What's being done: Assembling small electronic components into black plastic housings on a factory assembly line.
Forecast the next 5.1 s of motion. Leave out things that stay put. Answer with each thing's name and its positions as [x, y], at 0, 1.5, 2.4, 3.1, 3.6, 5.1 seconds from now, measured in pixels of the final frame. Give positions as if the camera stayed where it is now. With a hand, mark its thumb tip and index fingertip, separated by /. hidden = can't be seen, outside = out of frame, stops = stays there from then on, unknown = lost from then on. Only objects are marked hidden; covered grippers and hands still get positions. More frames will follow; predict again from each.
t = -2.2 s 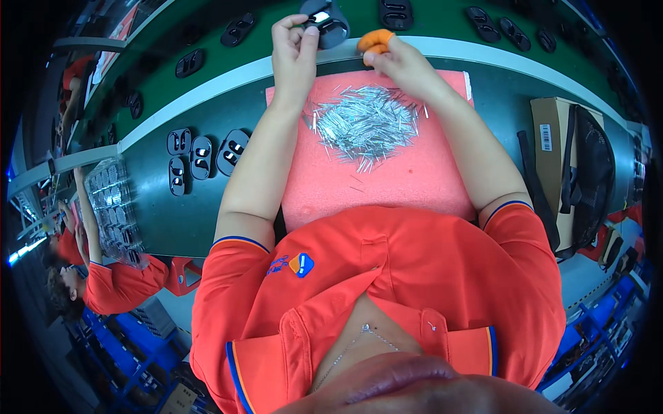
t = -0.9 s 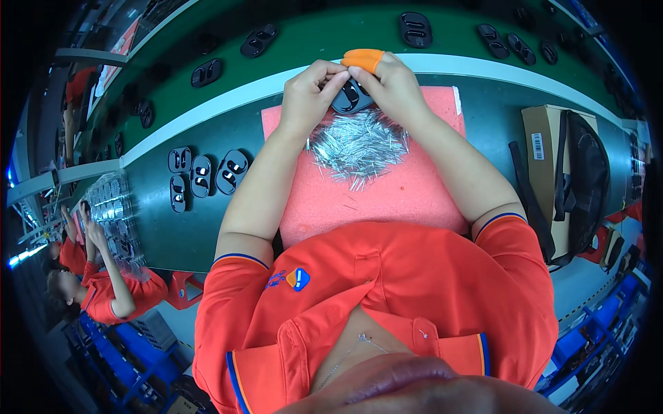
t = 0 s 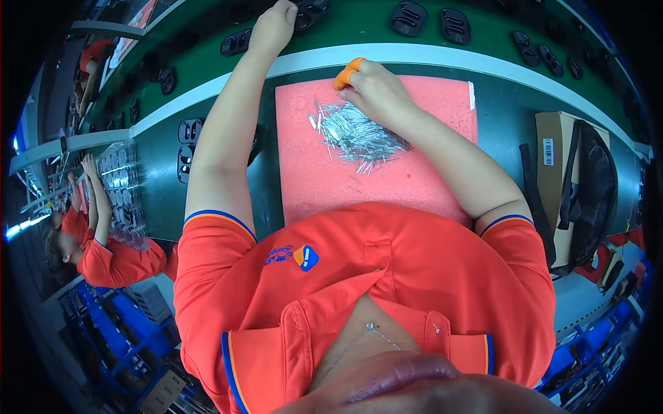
black oval plastic housing: [308, 12] [337, 75] [343, 40] [339, 52] stops
black oval plastic housing: [237, 42] [237, 42] [237, 42] [263, 41] [268, 87] [289, 113]
right hand: [343, 91]/[343, 80] [347, 50]/[346, 45] [364, 38]/[368, 22] [338, 101]/[340, 92] [331, 110]/[338, 98] [327, 71]/[327, 61]

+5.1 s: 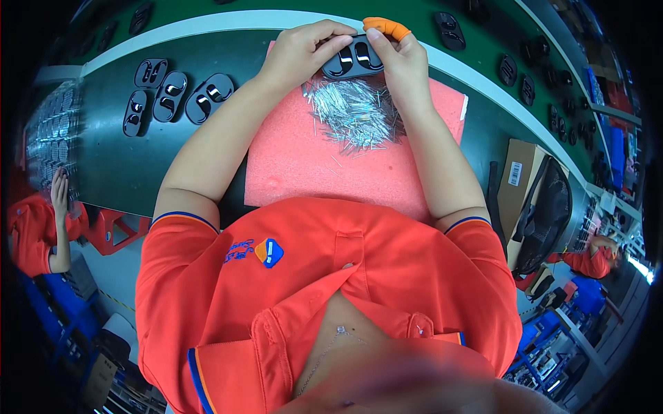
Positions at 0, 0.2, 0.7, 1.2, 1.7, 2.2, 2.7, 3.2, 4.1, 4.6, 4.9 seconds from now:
black oval plastic housing: [352, 58] [351, 57] [349, 60] [428, 15] [506, 50] stops
black oval plastic housing: [140, 19] [140, 19] [140, 19] outside outside [389, 12] [409, 36] [410, 40] [424, 8] [440, 3] [440, 3]
left hand: [347, 42]/[349, 32] [347, 42]/[349, 32] [347, 37]/[345, 28] outside outside [352, 9]/outside [372, 24]/[373, 15] [376, 27]/[376, 20] [367, 1]/outside outside outside
right hand: [368, 33]/[366, 23] [367, 32]/[366, 23] [362, 40]/[360, 23] [402, 31]/[420, 10] [358, 63]/[365, 56] [378, 39]/[377, 33] [399, 16]/[396, 7] [391, 20]/[387, 15] [421, 17]/[427, 7] [374, 53]/[375, 42] [374, 63]/[379, 56]

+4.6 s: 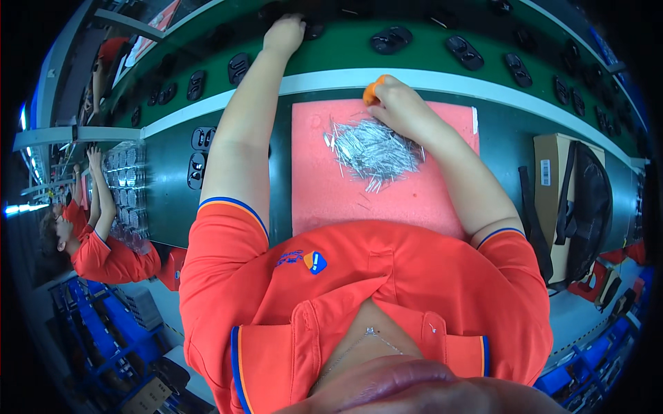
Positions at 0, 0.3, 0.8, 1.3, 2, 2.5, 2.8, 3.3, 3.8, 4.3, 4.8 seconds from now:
black oval plastic housing: [309, 29] [315, 42] [313, 101] [342, 113] [343, 110] [367, 107] [385, 69] [401, 58] stops
black oval plastic housing: [239, 69] [239, 69] [239, 69] [239, 69] [239, 69] [239, 69] [293, 62] [295, 38] [321, 68] [361, 100] [366, 99]
left hand: [301, 21]/[299, 14] [313, 35]/[308, 34] [330, 83]/[334, 82] [351, 93]/[351, 87] [352, 92]/[351, 87] [350, 87]/[345, 75] [315, 56]/[295, 55] [294, 46]/[292, 44] [321, 72]/[314, 61] [358, 86]/[363, 75] [360, 83]/[363, 73]
right hand: [372, 108]/[370, 98] [374, 116]/[377, 109] [374, 113]/[378, 107] [375, 80]/[372, 72] [365, 81]/[364, 76] [392, 85]/[398, 64] [392, 83]/[402, 66] [371, 114]/[376, 107] [373, 99]/[374, 90] [392, 68]/[391, 59] [372, 75]/[372, 67]

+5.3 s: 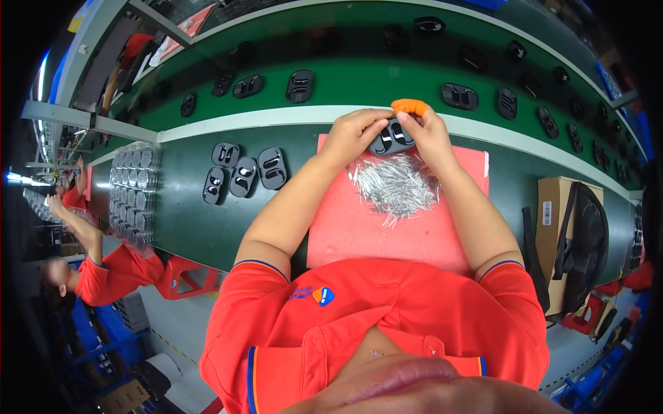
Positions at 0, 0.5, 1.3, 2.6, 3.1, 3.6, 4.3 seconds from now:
black oval plastic housing: [392, 137] [404, 135] [516, 126] stops
black oval plastic housing: [299, 86] [299, 86] [299, 86] [389, 106] [403, 138] [400, 144] [439, 95]
left hand: [386, 123]/[388, 112] [385, 126]/[392, 110] [364, 103]/[366, 96] [371, 106]/[366, 101] [390, 121]/[391, 113] [388, 125]/[388, 114] [353, 88]/[349, 74]
right hand: [400, 113]/[397, 106] [405, 110]/[403, 96] [406, 118]/[411, 100] [420, 100]/[416, 89] [402, 113]/[402, 103] [396, 117]/[394, 110] [421, 104]/[427, 89]

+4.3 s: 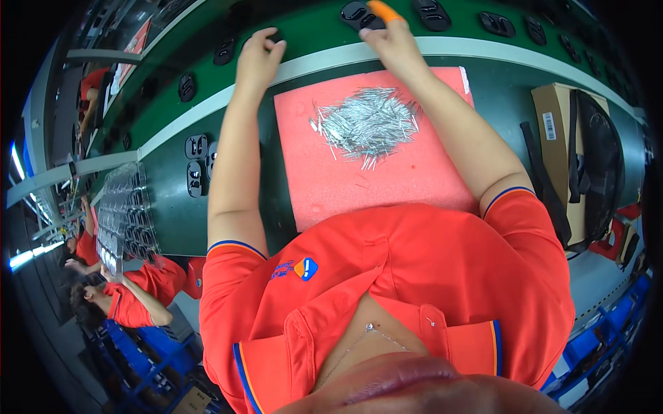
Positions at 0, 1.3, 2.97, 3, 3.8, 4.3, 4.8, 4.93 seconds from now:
black oval plastic housing: [362, 16] [491, 19] stops
black oval plastic housing: [269, 39] [318, 62] [311, 62] [312, 64] [334, 86] stops
left hand: [285, 45]/[276, 33] [302, 60]/[298, 47] [297, 59]/[298, 47] [299, 60]/[300, 48] [326, 71]/[327, 58] [328, 69]/[326, 58] unknown
right hand: [362, 36]/[366, 17] [356, 84]/[362, 77] [365, 81]/[364, 76] [362, 79]/[362, 73] [337, 56]/[337, 49] stops

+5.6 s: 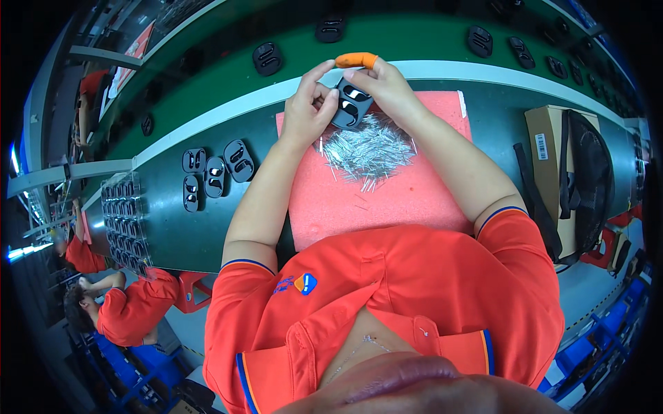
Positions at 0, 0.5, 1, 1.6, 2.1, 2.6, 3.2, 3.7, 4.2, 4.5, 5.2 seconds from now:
black oval plastic housing: [351, 105] [375, 48] [408, 39] [408, 39] [408, 39] [408, 39] [408, 39] [408, 39] [408, 39] [408, 39] hidden
black oval plastic housing: [330, 28] [330, 28] [338, 24] [289, 80] [301, 68] [319, 74] [350, 94] [348, 99] [372, 82] [410, 36] hidden
black oval plastic housing: [267, 58] [267, 58] [267, 58] [267, 58] [267, 58] [267, 58] [267, 58] [267, 58] [267, 58] [370, 41] hidden
left hand: [335, 93]/[335, 74] [341, 45]/[331, 29] [324, 29]/[323, 14] [289, 77]/[293, 63] [294, 71]/[294, 58] [307, 68]/[309, 56] [339, 81]/[339, 71] [340, 85]/[339, 75] [356, 74]/[358, 56] [362, 42]/[345, 24] [245, 91]/[244, 76]
right hand: [344, 76]/[340, 66] [390, 39]/[395, 22] [348, 105]/[346, 94] [343, 144]/[344, 134] [342, 117]/[345, 111] [360, 63]/[355, 54] [354, 67]/[353, 56] [346, 74]/[347, 65] [374, 55]/[373, 36] [425, 37]/[438, 31] [313, 121]/[308, 110]

